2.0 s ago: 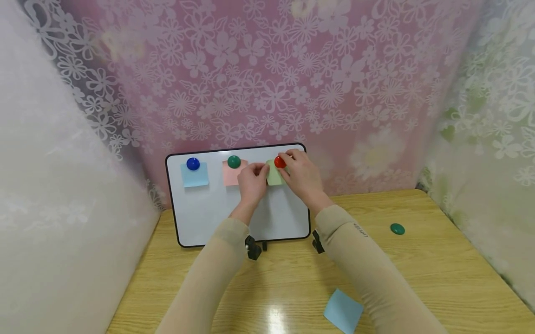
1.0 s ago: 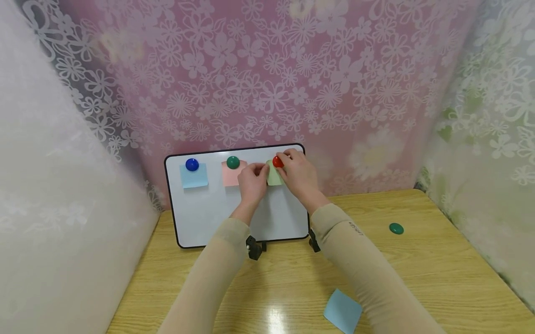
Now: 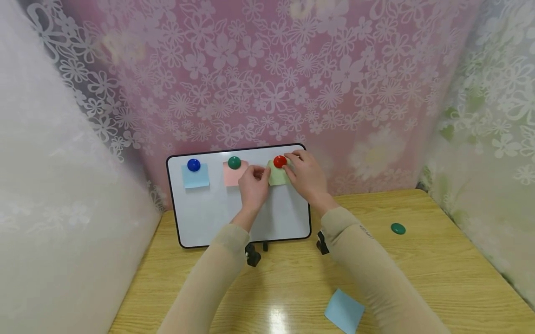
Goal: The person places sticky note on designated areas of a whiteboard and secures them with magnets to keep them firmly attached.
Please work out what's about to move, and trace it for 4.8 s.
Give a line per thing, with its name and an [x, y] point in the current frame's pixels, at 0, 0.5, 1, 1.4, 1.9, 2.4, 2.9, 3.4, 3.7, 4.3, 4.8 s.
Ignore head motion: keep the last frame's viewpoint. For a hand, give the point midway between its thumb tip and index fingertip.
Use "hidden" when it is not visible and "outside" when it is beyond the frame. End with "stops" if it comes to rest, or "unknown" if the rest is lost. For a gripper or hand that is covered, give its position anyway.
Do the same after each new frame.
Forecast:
left hand: [273, 169] [274, 172] [276, 175] [282, 185] [290, 204] [304, 222] [320, 245] [334, 268] [341, 277] [349, 287] [345, 288]
right hand: [290, 162] [299, 161] [299, 164] [302, 173] [310, 187] [318, 200] [323, 210] [336, 214] [348, 215] [376, 217] [400, 222]

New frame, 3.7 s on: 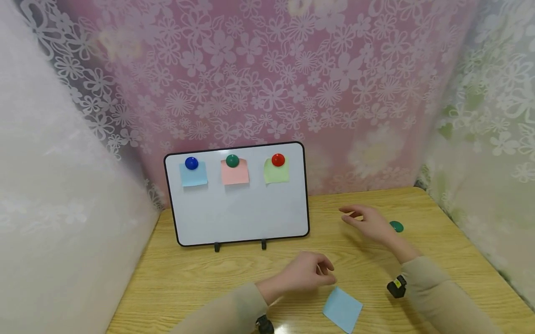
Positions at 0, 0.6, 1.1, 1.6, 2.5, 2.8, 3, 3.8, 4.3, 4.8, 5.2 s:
left hand: [340, 275] [347, 285] [343, 286] [339, 294] stops
right hand: [346, 213] [374, 215] [398, 220] [396, 221] stops

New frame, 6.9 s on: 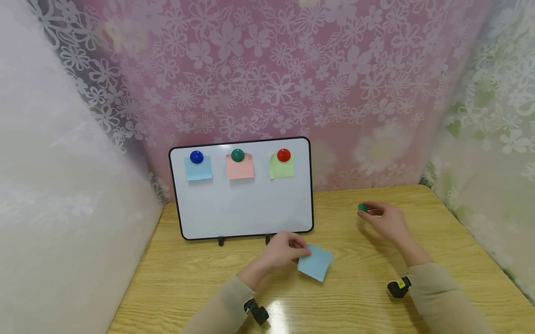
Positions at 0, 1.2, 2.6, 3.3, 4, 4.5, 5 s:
blue sticky note: [315, 263] [291, 246] [276, 233] [269, 228] [264, 223] [265, 220] [265, 217]
green round magnet: [363, 208] [344, 209] [325, 208] [311, 211] [291, 212] [283, 212] [276, 209]
left hand: [315, 251] [290, 234] [274, 223] [266, 219] [261, 216] [262, 213] [263, 209]
right hand: [365, 207] [348, 209] [329, 208] [314, 212] [295, 213] [286, 212] [278, 209]

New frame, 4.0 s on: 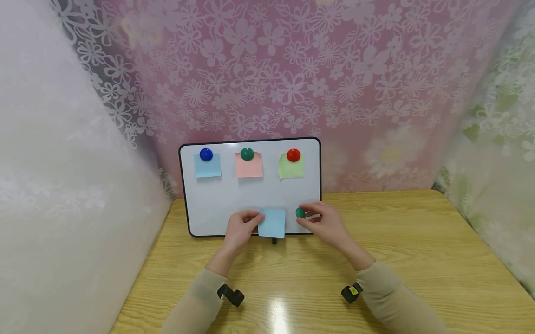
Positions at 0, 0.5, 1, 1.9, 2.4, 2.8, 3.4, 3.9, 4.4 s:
blue sticky note: [272, 223] [273, 221] [273, 217] [272, 214] stops
green round magnet: [300, 213] [291, 213] [284, 209] [275, 206] [272, 204] stops
left hand: [269, 216] [270, 213] [271, 209] [270, 207] [269, 205] stops
right hand: [303, 214] [294, 213] [287, 209] [279, 206] [276, 204] stops

